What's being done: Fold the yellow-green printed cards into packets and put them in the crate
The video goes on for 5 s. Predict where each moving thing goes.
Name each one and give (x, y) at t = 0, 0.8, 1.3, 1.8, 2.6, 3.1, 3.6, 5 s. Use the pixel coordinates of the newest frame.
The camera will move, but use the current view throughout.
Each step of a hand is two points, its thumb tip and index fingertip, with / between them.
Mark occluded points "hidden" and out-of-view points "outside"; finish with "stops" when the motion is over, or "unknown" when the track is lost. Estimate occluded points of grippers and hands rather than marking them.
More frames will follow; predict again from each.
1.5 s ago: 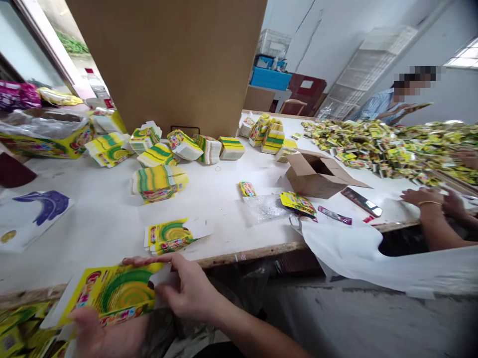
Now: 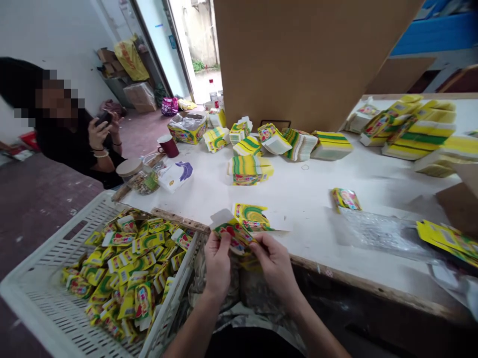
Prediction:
yellow-green printed card packet: (233, 233) (259, 260) (246, 255) (241, 243) hidden hidden hidden hidden
yellow-green printed card packet: (253, 216) (253, 216) (253, 216) (253, 216) (243, 222) (242, 233) (249, 245) (241, 250)
left hand: (228, 232)/(231, 225) (262, 283)/(251, 241) (248, 267)/(245, 237) (245, 257)/(233, 227) (214, 235)/(220, 218) (230, 229)/(236, 223) (255, 262)/(246, 228) (244, 260)/(237, 232)
right hand: (250, 244)/(247, 248) (256, 249)/(250, 230) (253, 255)/(240, 236) (249, 251)/(242, 238) (257, 231)/(263, 231) (253, 241)/(251, 235) (258, 246)/(260, 224) (252, 255)/(243, 247)

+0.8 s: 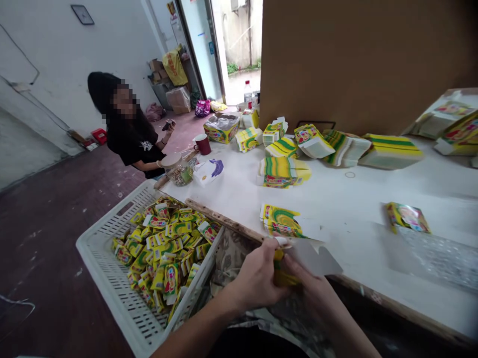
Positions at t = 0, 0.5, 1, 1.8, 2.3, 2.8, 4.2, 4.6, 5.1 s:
yellow-green printed card packet: (291, 265) (275, 257) (271, 243) hidden hidden hidden hidden hidden hidden
yellow-green printed card packet: (283, 221) (283, 221) (283, 221) (272, 224) (271, 234) (278, 247) (268, 251) (195, 220) hidden
yellow-green printed card packet: hidden hidden hidden hidden (286, 213) (286, 213) (286, 213) (286, 213) (277, 219)
left hand: (292, 288)/(283, 243) (276, 270)/(275, 238) (275, 258)/(264, 226) (247, 230)/(251, 215) (264, 226)/(267, 223) (286, 265)/(278, 230) (274, 261)/(267, 232) (206, 227)/(217, 214) (244, 235)/(251, 215)
right hand: (289, 252)/(282, 233) (283, 258)/(271, 236) (279, 253)/(272, 238) (289, 234)/(296, 235) (285, 243)/(284, 238) (292, 249)/(296, 227) (283, 257)/(274, 248) (296, 229)/(298, 221) (287, 238)/(296, 237)

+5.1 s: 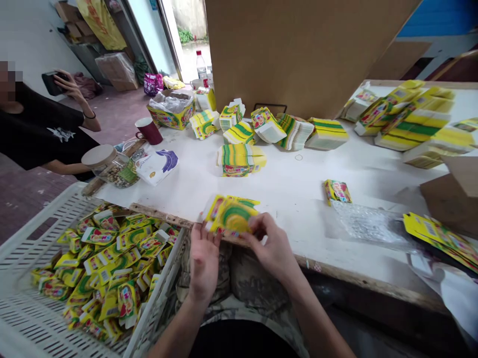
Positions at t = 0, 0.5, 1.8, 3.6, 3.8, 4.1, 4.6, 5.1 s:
yellow-green printed card packet: (231, 217) (218, 236) (240, 250) hidden hidden hidden hidden hidden
yellow-green printed card packet: hidden (241, 209) (241, 209) (209, 246) (219, 239) (232, 238) (245, 254) (235, 242)
left hand: (189, 250)/(204, 217) (208, 244)/(212, 221) (240, 265)/(239, 240) (197, 255)/(219, 226) (214, 240)/(218, 230) (202, 252)/(202, 212) (245, 265)/(239, 236) (230, 254)/(223, 228)
right hand: (242, 234)/(250, 231) (230, 251)/(226, 241) (241, 244)/(232, 221) (219, 276)/(229, 250) (233, 253)/(232, 246) (259, 239)/(246, 238) (244, 248)/(239, 223) (246, 247)/(234, 225)

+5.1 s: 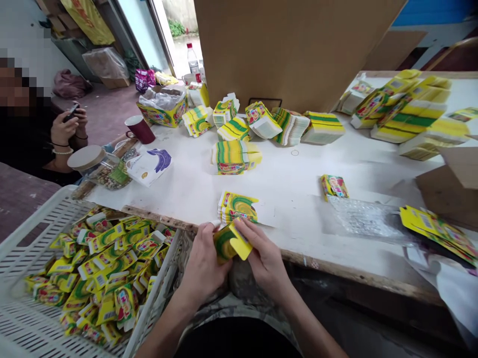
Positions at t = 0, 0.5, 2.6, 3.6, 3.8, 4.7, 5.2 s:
yellow-green printed card packet: (239, 206) (239, 206) (225, 232) (231, 245) (226, 251) (125, 254) (125, 254)
yellow-green printed card packet: hidden hidden (246, 206) (246, 206) (246, 206) (246, 205) (205, 245)
left hand: (228, 254)/(220, 228) (229, 263)/(220, 234) unknown
right hand: (243, 247)/(230, 225) (234, 256)/(236, 224) (243, 237)/(235, 237) (237, 250)/(225, 231) (243, 262)/(226, 251) (254, 219)/(255, 212) (224, 265)/(228, 256)

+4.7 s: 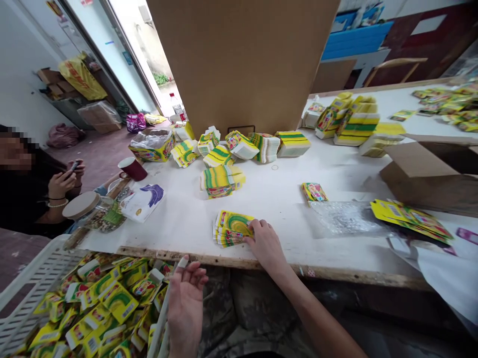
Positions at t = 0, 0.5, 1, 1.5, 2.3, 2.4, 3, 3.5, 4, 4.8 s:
yellow-green printed card packet: (237, 225) (197, 271) (207, 259) (215, 276) (229, 270) (229, 270) (221, 275) (212, 268) (214, 269) (216, 271)
left hand: (174, 274)/(187, 260) (182, 270)/(197, 246) (187, 268)/(200, 250) (225, 301)/(212, 248) (237, 278)/(219, 258) (236, 278)/(224, 260) (230, 288)/(217, 262) (216, 282)/(200, 259) unknown
right hand: (248, 237)/(248, 230) (222, 291)/(225, 280) (221, 283)/(221, 268) (233, 275)/(221, 277) (222, 264)/(216, 242) (221, 268)/(217, 241) (229, 288)/(218, 260) (230, 271)/(231, 235) (249, 238)/(250, 225) (230, 275)/(224, 275)

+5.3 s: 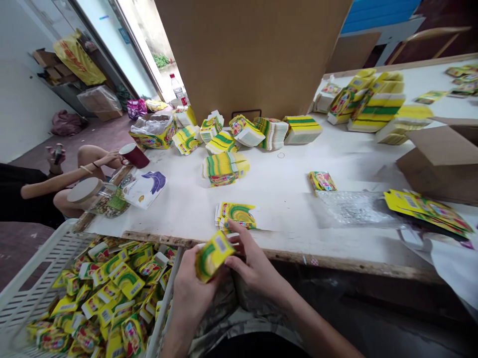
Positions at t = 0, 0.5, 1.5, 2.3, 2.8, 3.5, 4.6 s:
yellow-green printed card packet: (214, 256) (194, 264) (134, 289) stops
yellow-green printed card packet: (237, 214) (237, 216) (213, 251) (235, 255) (225, 264) (221, 252) hidden
yellow-green printed card packet: hidden hidden (235, 216) (235, 216) (235, 216) (235, 216) (203, 251)
left hand: (222, 265)/(203, 249) (144, 266)/(180, 249) unknown
right hand: (229, 252)/(229, 221) (251, 227)/(251, 223) (222, 274)/(228, 258) (239, 254)/(237, 222) (235, 268)/(221, 238) (235, 254)/(238, 218) (215, 282)/(223, 259)

